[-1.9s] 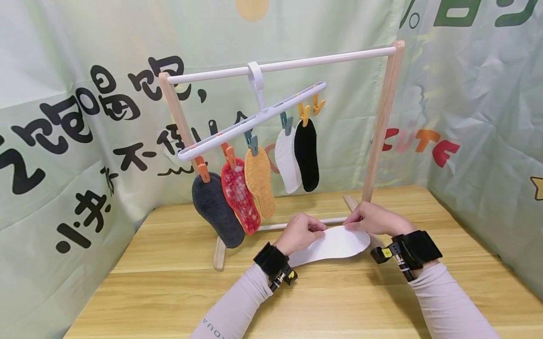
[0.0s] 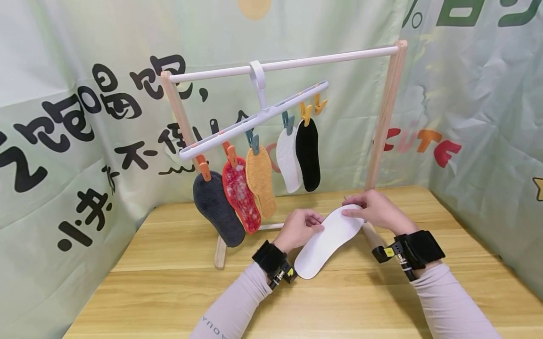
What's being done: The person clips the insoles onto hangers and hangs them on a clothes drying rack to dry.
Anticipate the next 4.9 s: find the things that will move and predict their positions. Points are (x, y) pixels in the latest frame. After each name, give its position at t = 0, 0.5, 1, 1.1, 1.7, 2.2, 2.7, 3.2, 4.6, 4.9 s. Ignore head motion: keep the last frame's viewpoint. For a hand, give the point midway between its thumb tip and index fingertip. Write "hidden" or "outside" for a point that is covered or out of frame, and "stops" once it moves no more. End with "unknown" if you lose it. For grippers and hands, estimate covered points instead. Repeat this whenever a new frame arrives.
white insole: (328, 240) (327, 234) (327, 226) (328, 224) (329, 220) (330, 217) (330, 213) (329, 201) (329, 188) (329, 187)
left hand: (329, 227) (327, 222) (323, 216) (323, 215) (322, 214) (324, 211) (323, 208) (322, 197) (323, 184) (323, 183)
right hand: (347, 210) (351, 207) (350, 216) (350, 217) (348, 216) (349, 213) (348, 207) (347, 173) (328, 101) (328, 99)

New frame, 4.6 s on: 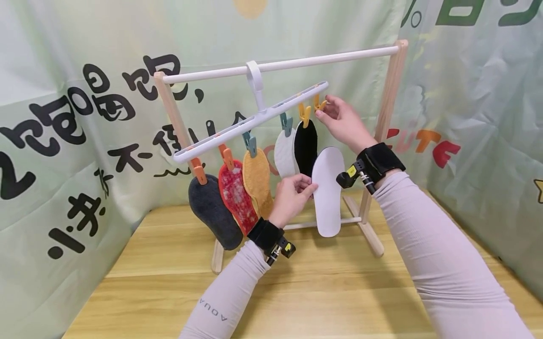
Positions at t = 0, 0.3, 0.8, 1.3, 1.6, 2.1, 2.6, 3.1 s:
white insole: (327, 190) (328, 189) (330, 189) (334, 191) (336, 190) (336, 190) (338, 189) (339, 185)
left hand: (321, 186) (322, 185) (323, 185) (326, 188) (328, 187) (328, 186) (330, 185) (332, 182)
right hand: (326, 102) (326, 100) (335, 107) (342, 117) stops

